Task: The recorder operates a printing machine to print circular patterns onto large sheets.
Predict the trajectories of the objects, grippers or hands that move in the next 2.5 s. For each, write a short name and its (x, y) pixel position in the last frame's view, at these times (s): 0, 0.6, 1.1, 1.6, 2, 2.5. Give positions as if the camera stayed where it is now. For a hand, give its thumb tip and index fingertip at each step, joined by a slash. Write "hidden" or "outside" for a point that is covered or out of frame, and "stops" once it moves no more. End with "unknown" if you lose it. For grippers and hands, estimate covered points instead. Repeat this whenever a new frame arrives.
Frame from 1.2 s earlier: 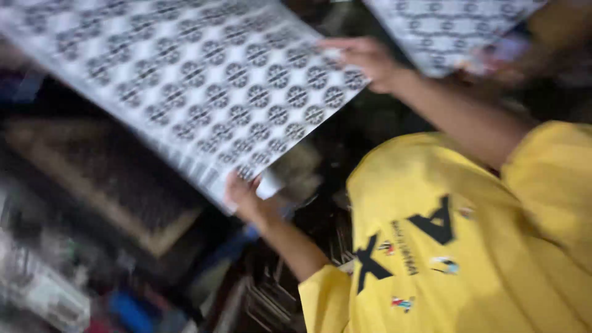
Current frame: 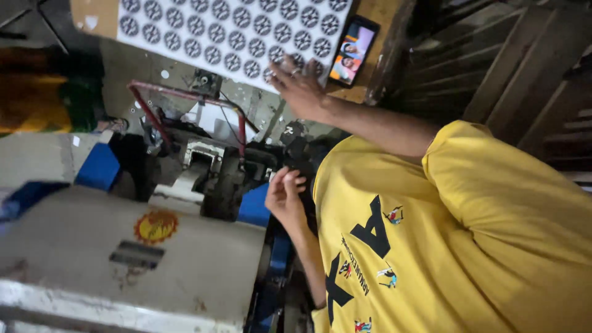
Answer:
white sheet printed with black circular patterns: (236, 28) (221, 34) (157, 165) (189, 181) (149, 221) hidden
left hand: (286, 178)/(283, 171) (270, 104)/(276, 100) (226, 237)/(226, 229) (211, 233)/(215, 231) (227, 263)/(224, 261) (277, 140)/(277, 136)
right hand: (296, 102)/(272, 77) (303, 42)/(298, 18) (269, 105)/(255, 97) (206, 160)/(192, 155) (224, 152)/(212, 151) (286, 79)/(265, 58)

